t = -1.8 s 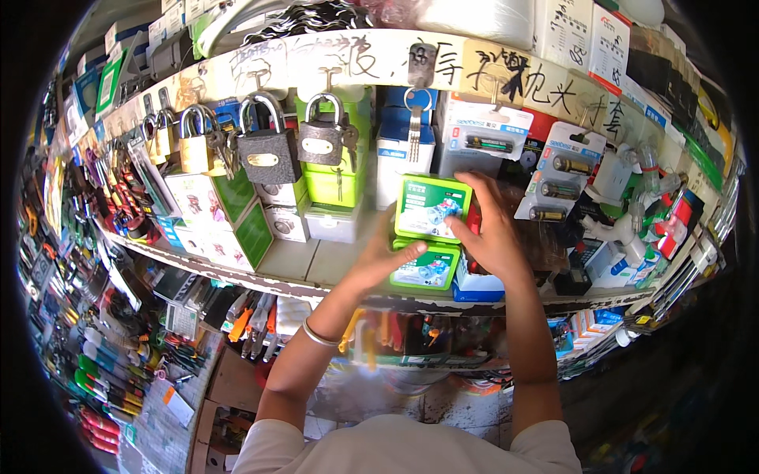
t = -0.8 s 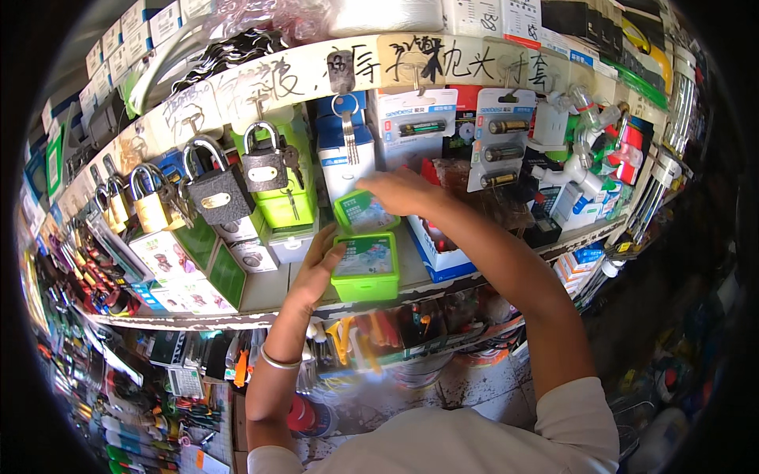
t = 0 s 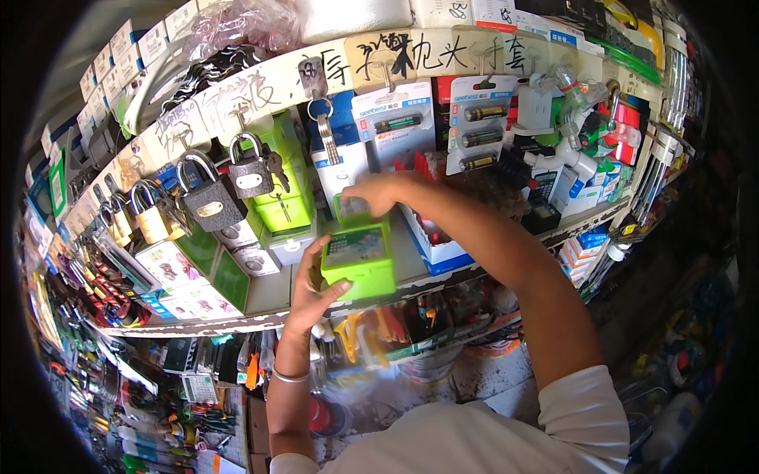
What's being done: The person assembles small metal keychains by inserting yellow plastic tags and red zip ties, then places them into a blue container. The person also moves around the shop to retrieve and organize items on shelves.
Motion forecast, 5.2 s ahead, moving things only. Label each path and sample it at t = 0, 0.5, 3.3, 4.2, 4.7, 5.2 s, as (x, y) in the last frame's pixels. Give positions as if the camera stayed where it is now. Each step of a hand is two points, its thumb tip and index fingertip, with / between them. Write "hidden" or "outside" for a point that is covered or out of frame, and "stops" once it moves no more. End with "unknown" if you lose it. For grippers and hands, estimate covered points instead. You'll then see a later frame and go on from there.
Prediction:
green plastic box with labeled lid: (353, 210) (358, 229) stops
green plastic box with labeled lid: (358, 260) (351, 195) (351, 232) (273, 294) (291, 298) (291, 287)
left hand: (352, 283)/(328, 237) (343, 208)/(314, 184) (356, 215)/(329, 205) (300, 296)/(260, 266) (317, 283)/(269, 252) (314, 278)/(272, 253)
right hand: (367, 228)/(348, 199) (364, 167)/(366, 164) unknown

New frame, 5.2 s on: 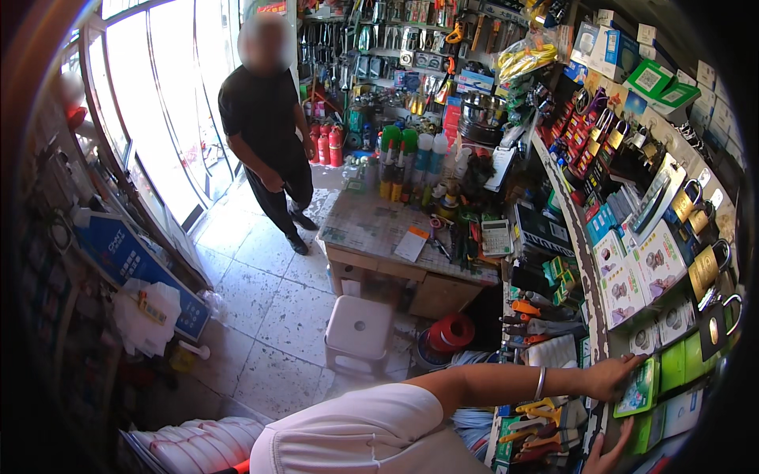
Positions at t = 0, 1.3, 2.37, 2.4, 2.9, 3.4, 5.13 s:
translucent white plastic bag: (146, 316) (146, 316) (146, 316) (146, 316) (146, 316) (134, 323) (127, 390)
left hand: (615, 391)/(643, 351) (272, 370)/(268, 372) (233, 406)/(237, 410) (230, 406)/(234, 409) (214, 417)/(221, 416) (174, 379)/(178, 380) (133, 411)/(135, 414)
right hand: (603, 432)/(633, 416) (429, 332)/(437, 309) (179, 328)/(174, 325) (176, 328)/(172, 326) (149, 331)/(149, 332) (142, 323)/(144, 323) (110, 360)/(115, 365)

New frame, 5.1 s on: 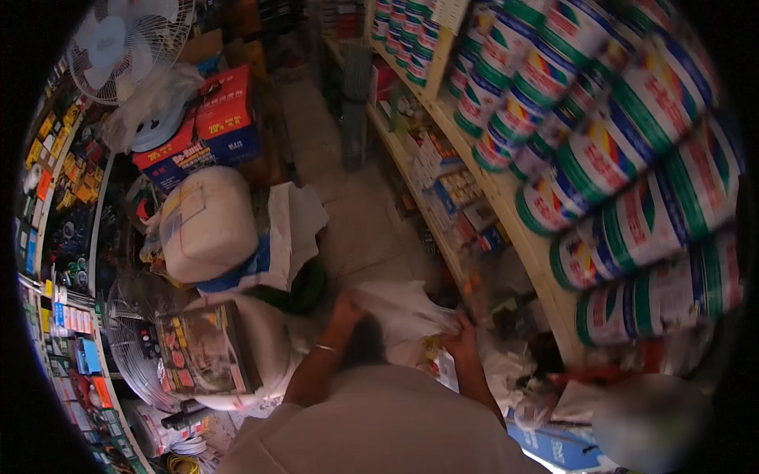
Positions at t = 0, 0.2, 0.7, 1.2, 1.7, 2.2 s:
translucent white plastic bag: (401, 313) (381, 259) (337, 187) (302, 124) (291, 99) (297, 72)
left hand: (369, 300)/(366, 297) (356, 239)/(349, 237) (309, 198)/(307, 194) (297, 135)/(293, 128) (274, 92)/(270, 93) (277, 76)/(276, 75)
right hand: (453, 313)/(447, 310) (411, 256)/(424, 241) (360, 163)/(359, 156) (305, 114)/(305, 109) (304, 101)/(306, 99) (311, 66)/(316, 70)

